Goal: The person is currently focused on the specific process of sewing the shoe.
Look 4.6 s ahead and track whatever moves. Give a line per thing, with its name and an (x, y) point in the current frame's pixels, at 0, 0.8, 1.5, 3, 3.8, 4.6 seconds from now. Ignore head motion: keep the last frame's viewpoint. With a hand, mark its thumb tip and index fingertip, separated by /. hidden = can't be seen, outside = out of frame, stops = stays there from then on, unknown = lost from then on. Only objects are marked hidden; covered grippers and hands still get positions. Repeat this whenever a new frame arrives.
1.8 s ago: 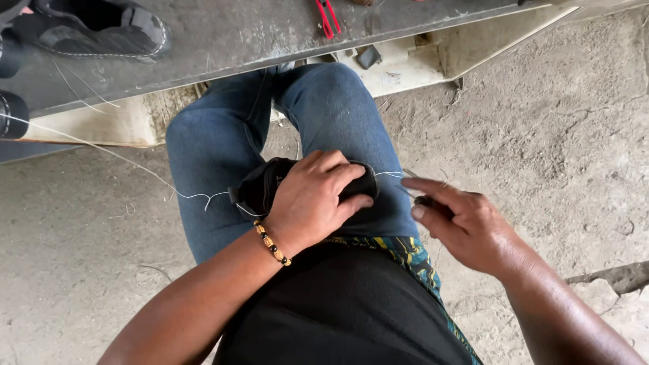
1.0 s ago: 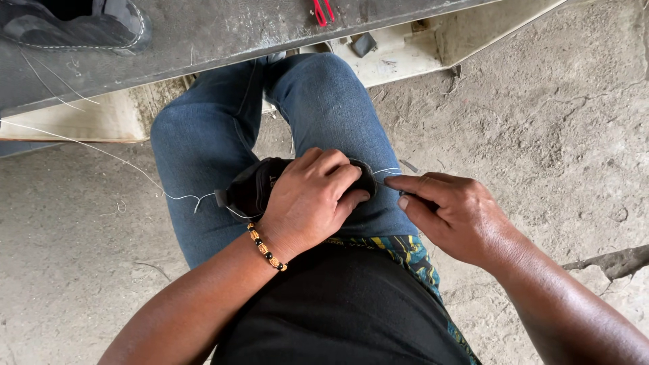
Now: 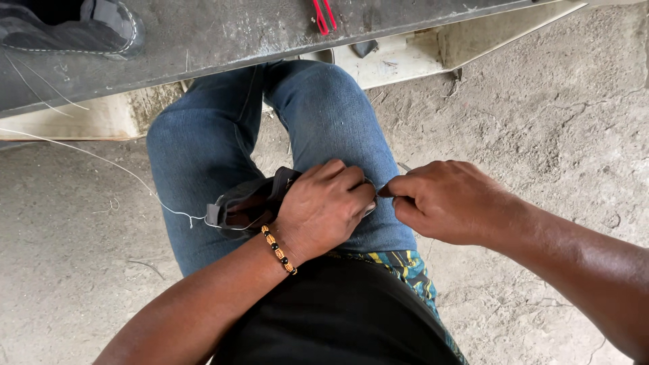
black SPORT shoe: (278, 193) (271, 193) (254, 214) (306, 212) (322, 207) (312, 205)
red-handled stitching awl: (396, 197) (380, 194) (414, 258) (414, 258) (401, 218) (425, 211)
white sewing thread: (189, 216) (189, 216) (217, 234) (173, 204) (190, 200) (192, 205)
left hand: (371, 204)/(363, 205) (369, 209)/(357, 204) (229, 249)/(217, 225) (307, 239)/(312, 222) (303, 239)/(323, 231) (299, 243)/(316, 222)
right hand: (397, 204)/(404, 214) (380, 207)/(393, 201) (275, 232)/(258, 201) (330, 234)/(307, 206) (393, 221)/(408, 219) (386, 214)/(432, 205)

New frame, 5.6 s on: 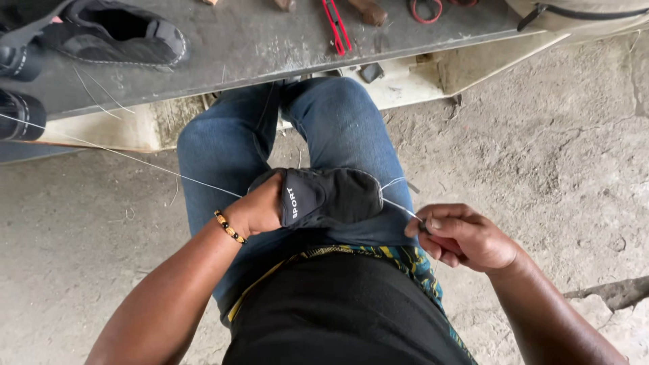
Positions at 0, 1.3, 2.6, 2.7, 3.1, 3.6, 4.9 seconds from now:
red-handled stitching awl: (434, 234) (424, 211) (423, 180) (423, 181) (433, 187) (519, 199) (451, 178)
white sewing thread: (218, 189) (222, 191) (215, 189) (217, 187) (252, 180) (231, 214) (238, 201)
left hand: (328, 218)/(329, 202) (320, 215)/(334, 188) (214, 201)/(218, 180) (229, 200)/(232, 181) (247, 204)/(247, 183) (206, 225)/(207, 233) (234, 214)/(227, 212)
right hand: (429, 229)/(412, 238) (430, 208)/(425, 207) (409, 188)/(404, 177) (408, 192)/(404, 179) (417, 193)/(412, 184) (544, 192)/(540, 150) (416, 180)/(415, 170)

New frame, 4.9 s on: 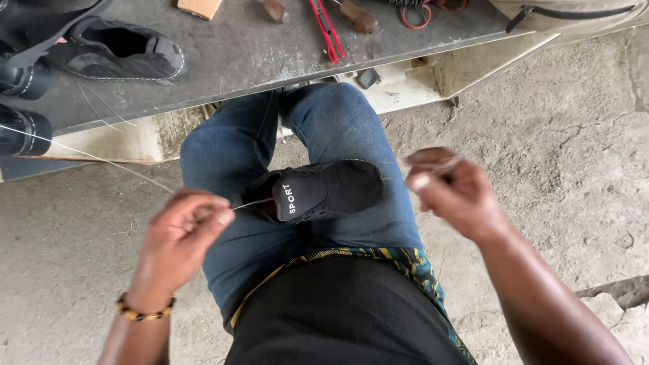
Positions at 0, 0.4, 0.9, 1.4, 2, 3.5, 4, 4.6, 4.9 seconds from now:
black SPORT shoe: (316, 192) (289, 183) (286, 182) (297, 194) (299, 195) (270, 189) (268, 187) (311, 199) (313, 202)
red-handled stitching awl: (444, 177) (536, 168) (414, 200) (410, 198) (410, 199) (379, 181) (377, 174) (403, 189) (413, 189)
white sewing thread: (238, 207) (207, 164) (211, 167) (211, 167) (211, 167) (211, 167) (211, 167) (211, 167) (191, 197)
left hand: (233, 220)/(226, 218) (368, 225)/(354, 189) (361, 205)/(348, 181) (365, 201)/(353, 184) (364, 199)/(350, 185) (356, 191)/(354, 186) (359, 193)/(353, 187) (298, 198)/(285, 164) (257, 234)/(248, 200)
right hand: (411, 181)/(411, 171) (555, 140)/(553, 136) (409, 209)/(395, 192) (396, 202)/(386, 185) (396, 202)/(386, 185) (377, 189)/(386, 194) (370, 190)/(386, 188) (398, 200)/(392, 189) (408, 201)/(400, 189)

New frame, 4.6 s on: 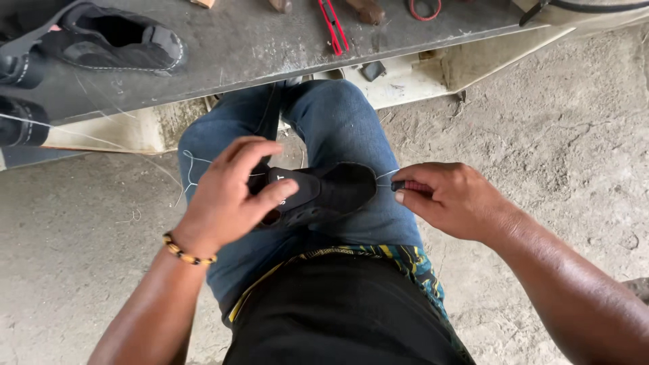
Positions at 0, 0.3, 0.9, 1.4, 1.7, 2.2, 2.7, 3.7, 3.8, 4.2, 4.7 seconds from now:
black SPORT shoe: (312, 195) (315, 197) (315, 200) (323, 197) (323, 199) (329, 203) (327, 207) (322, 197) (322, 197) (322, 198) (328, 202)
red-handled stitching awl: (408, 187) (418, 187) (419, 189) (409, 191) (400, 195) (386, 194) (379, 196) (409, 183) (412, 183) (407, 187) (390, 190)
white sewing thread: (198, 159) (192, 190) (191, 203) (203, 194) (200, 192) (200, 192) (201, 195) (183, 248) (204, 282) (194, 208) (196, 194)
left hand: (299, 194)/(287, 159) (257, 229)/(249, 194) (262, 230)/(276, 229) (305, 216)/(302, 215) (310, 225)/(306, 223) (306, 244)/(309, 239) (312, 240)/(305, 232) (147, 281)/(151, 267) (153, 329)/(154, 322) (276, 223)/(296, 220) (306, 238)/(321, 229)
right hand: (402, 198)/(396, 186) (411, 199)/(404, 187) (411, 206)/(408, 191) (406, 204)/(398, 195) (404, 206)/(410, 201) (387, 208)/(409, 208) (379, 205)/(400, 204) (401, 201)/(403, 189) (403, 203)/(403, 187) (404, 203)/(396, 190) (400, 210)/(407, 196)

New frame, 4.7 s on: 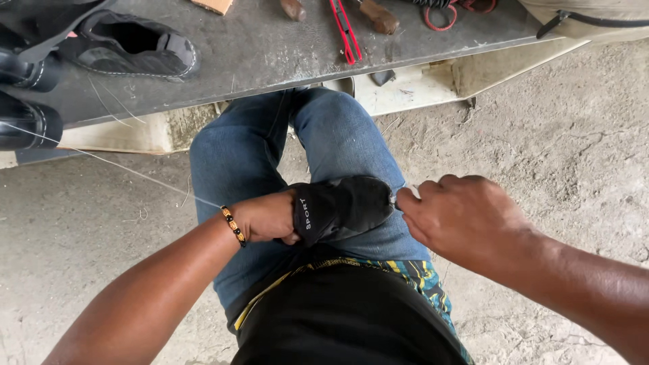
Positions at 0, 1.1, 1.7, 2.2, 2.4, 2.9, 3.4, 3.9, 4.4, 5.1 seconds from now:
black SPORT shoe: (335, 209) (335, 208) (331, 203) (337, 203) (338, 200) (320, 191) (319, 196) (320, 196) (323, 201) (336, 197)
red-handled stitching awl: (399, 201) (402, 198) (438, 193) (417, 209) (437, 207) (445, 213) (416, 207) (414, 196) (445, 187) (425, 183)
white sewing thread: (203, 201) (218, 202) (225, 210) (232, 210) (236, 206) (217, 207) stops
left hand: (312, 245)/(327, 236) (316, 255)/(325, 249) (327, 262)/(336, 255) (347, 258)/(357, 249) (350, 256)/(360, 246) (328, 242)/(338, 230) (328, 238)/(336, 225) (327, 225)/(336, 211) (324, 212)/(331, 197) (280, 225)/(294, 218)
right hand: (408, 222)/(416, 207) (405, 212)/(419, 207) (399, 205)/(446, 201) (420, 204)/(401, 213) (443, 206)/(421, 217) (436, 225)/(426, 230) (404, 214)/(400, 200) (401, 203)/(397, 188) (451, 191)/(433, 187) (389, 193)/(421, 186)

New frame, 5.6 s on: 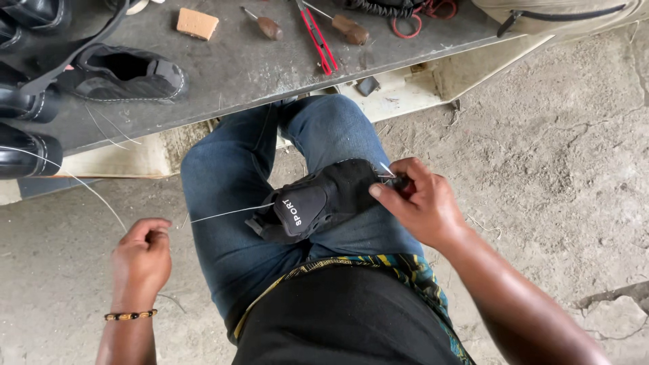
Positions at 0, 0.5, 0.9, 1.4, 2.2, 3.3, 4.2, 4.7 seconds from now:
black SPORT shoe: (319, 200) (320, 198) (319, 198) (318, 200) (316, 203) (314, 203) (311, 205) (344, 190)
red-handled stitching awl: (402, 182) (420, 188) (410, 171) (406, 179) (408, 180) (410, 180) (429, 192) (414, 188)
white sewing thread: (208, 218) (236, 214) (200, 221) (197, 222) (197, 222) (210, 221) (207, 222) (201, 207)
left hand: (159, 239)/(168, 230) (264, 226)/(258, 193) (277, 221)/(276, 191) (267, 213)/(275, 198) (267, 215)/(274, 198) (269, 240)/(273, 224) (206, 238)/(206, 230) (369, 208)/(343, 182)
right hand: (378, 193)/(391, 184) (407, 195)/(402, 184) (399, 181)/(396, 165) (395, 191)/(389, 178) (398, 189)/(394, 179) (383, 191)/(388, 172) (415, 169)/(416, 173) (412, 192)/(394, 181)

